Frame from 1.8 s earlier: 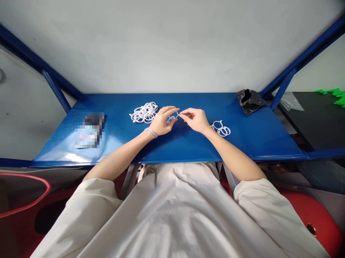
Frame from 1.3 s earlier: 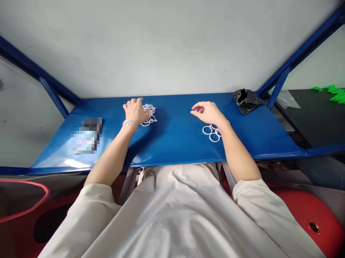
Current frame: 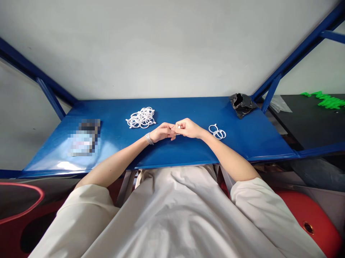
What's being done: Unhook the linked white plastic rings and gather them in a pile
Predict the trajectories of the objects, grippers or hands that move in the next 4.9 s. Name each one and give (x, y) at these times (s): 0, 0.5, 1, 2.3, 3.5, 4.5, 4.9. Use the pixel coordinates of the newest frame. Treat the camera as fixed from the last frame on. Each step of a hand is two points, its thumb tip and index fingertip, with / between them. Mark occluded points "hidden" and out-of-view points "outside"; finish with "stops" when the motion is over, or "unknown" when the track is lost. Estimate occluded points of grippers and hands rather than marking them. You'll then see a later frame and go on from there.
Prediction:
left hand: (177, 131)/(172, 134) (181, 132)/(173, 131) (180, 128)/(175, 121) (179, 128)/(177, 125) (179, 128)/(180, 124) (181, 128)/(177, 133) (181, 130)/(174, 138)
right hand: (170, 131)/(179, 133) (175, 125)/(178, 121) (177, 119)/(177, 121) (173, 120)/(174, 122) (177, 125)/(177, 128) (186, 126)/(185, 122) (210, 127)/(209, 122)

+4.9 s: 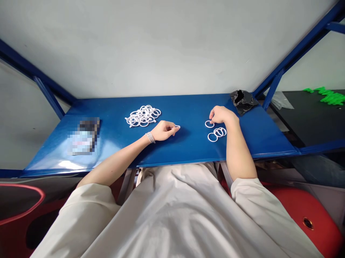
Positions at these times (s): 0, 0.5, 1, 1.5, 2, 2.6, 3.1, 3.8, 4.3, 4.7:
white plastic ring: (177, 127) (174, 122) (172, 122) (174, 121) (174, 128) (170, 125) (174, 120) (174, 125) (179, 128) (178, 125)
white plastic ring: (209, 124) (177, 120) (178, 124) (177, 119) (175, 122) (178, 119) (178, 115) (175, 118) (178, 125) (176, 122)
left hand: (181, 128)/(174, 135) (181, 125)/(176, 128) (180, 127)/(173, 130) (169, 110)/(173, 120) (168, 122)/(169, 131) (175, 119)/(172, 126) (173, 117)/(172, 120) (173, 117)/(172, 120) (176, 120)/(176, 123) (177, 121)/(172, 124)
right hand: (210, 124)/(209, 120) (176, 125)/(175, 120) (173, 131)/(180, 126) (172, 120)/(177, 120) (172, 124)/(172, 126) (175, 114)/(177, 118) (177, 109)/(183, 118) (176, 112)/(174, 119) (173, 117)/(174, 126) (174, 118)/(175, 123)

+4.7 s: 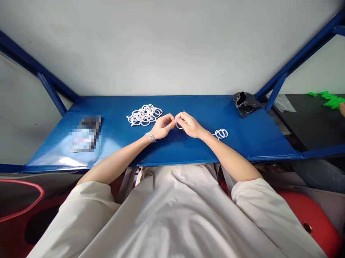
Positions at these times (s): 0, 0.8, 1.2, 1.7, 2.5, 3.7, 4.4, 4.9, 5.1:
white plastic ring: (179, 125) (180, 131) (175, 125) (184, 121) (173, 129) (177, 122) (165, 118) hidden hidden
white plastic ring: (178, 122) (177, 123) (174, 117) (178, 117) (175, 118) (180, 123) (162, 113) hidden hidden
left hand: (178, 121)/(174, 124) (177, 121)/(173, 128) (170, 110)/(167, 120) (167, 111)/(166, 116) (178, 120)/(170, 124) (178, 121)/(173, 123) (162, 110)/(159, 113) (148, 105)/(145, 102) (160, 111)/(158, 109)
right hand: (175, 118)/(176, 123) (173, 121)/(177, 128) (172, 120)/(173, 120) (178, 116)/(181, 112) (172, 123)/(171, 118) (171, 124)/(176, 123) (188, 127)/(186, 115) (217, 131)/(217, 127) (215, 130)/(215, 128)

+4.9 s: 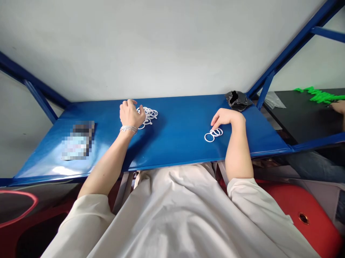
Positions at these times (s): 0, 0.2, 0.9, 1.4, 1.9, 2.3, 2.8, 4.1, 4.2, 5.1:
white plastic ring: (215, 133) (210, 130) (178, 127) (172, 129) (170, 128) (171, 128) (173, 123) (164, 120) (165, 120) (167, 119)
white plastic ring: (209, 138) (209, 138) (209, 138) (209, 138) (209, 138) (205, 133) (179, 127) (167, 125) (167, 126) (175, 124)
left hand: (142, 108)/(139, 105) (155, 114)/(152, 111) (177, 126)/(175, 123) (173, 133)/(170, 131) (176, 130)/(169, 132) (177, 129)/(172, 138) (178, 128)/(174, 130) (174, 120)/(166, 127) (174, 120)/(166, 129) (173, 119)/(170, 123)
right hand: (212, 130)/(212, 126) (210, 129)/(210, 128) (177, 123)/(175, 123) (169, 132)/(174, 132) (194, 126)/(195, 122) (202, 133)/(202, 129) (173, 128)/(175, 124) (169, 123)/(173, 126) (170, 124)/(173, 127) (174, 121)/(176, 124)

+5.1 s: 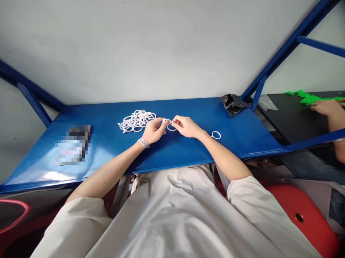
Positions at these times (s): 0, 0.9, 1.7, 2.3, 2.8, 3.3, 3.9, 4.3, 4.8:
white plastic ring: (164, 121) (169, 122) (163, 124) (164, 124) (167, 124) (169, 122) (169, 125) stops
white plastic ring: (171, 126) (171, 119) (167, 129) (164, 134) (166, 133) (172, 126) (175, 129) stops
right hand: (171, 124)/(174, 126) (169, 116)/(176, 120) (171, 119)/(174, 119) (163, 134)/(163, 125) (164, 131)/(165, 126) (165, 128)/(165, 120) (166, 127)/(169, 129) (167, 123)/(172, 130) (167, 123)/(171, 130)

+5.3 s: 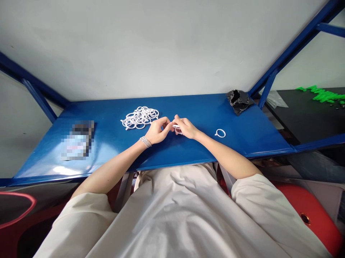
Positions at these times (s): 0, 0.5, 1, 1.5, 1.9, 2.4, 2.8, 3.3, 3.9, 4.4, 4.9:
white plastic ring: (176, 126) (175, 124) (178, 121) (174, 123) (175, 126) (175, 124) (185, 122) (174, 116) (176, 124) (179, 118) (173, 116)
white plastic ring: (178, 130) (181, 133) (181, 125) (178, 125) (177, 131) (176, 130) (179, 126) (168, 117) (172, 124) (172, 121) (170, 118)
left hand: (174, 123)/(170, 129) (171, 118)/(167, 125) (184, 135)/(179, 138) (181, 131)/(175, 138) (180, 136)/(172, 142) (178, 133)/(172, 140) (176, 127)/(170, 134) (170, 119)/(170, 127) (170, 119)/(167, 127) (169, 118)/(165, 127) (168, 117)/(167, 125)
right hand: (174, 114)/(173, 131) (173, 110)/(171, 128) (182, 102)/(177, 118) (178, 109)/(173, 120) (171, 116)/(174, 128) (171, 113)/(174, 126) (175, 111)/(185, 119) (173, 120)/(176, 121) (170, 132)/(172, 126) (176, 123)/(177, 118) (177, 120)/(175, 124)

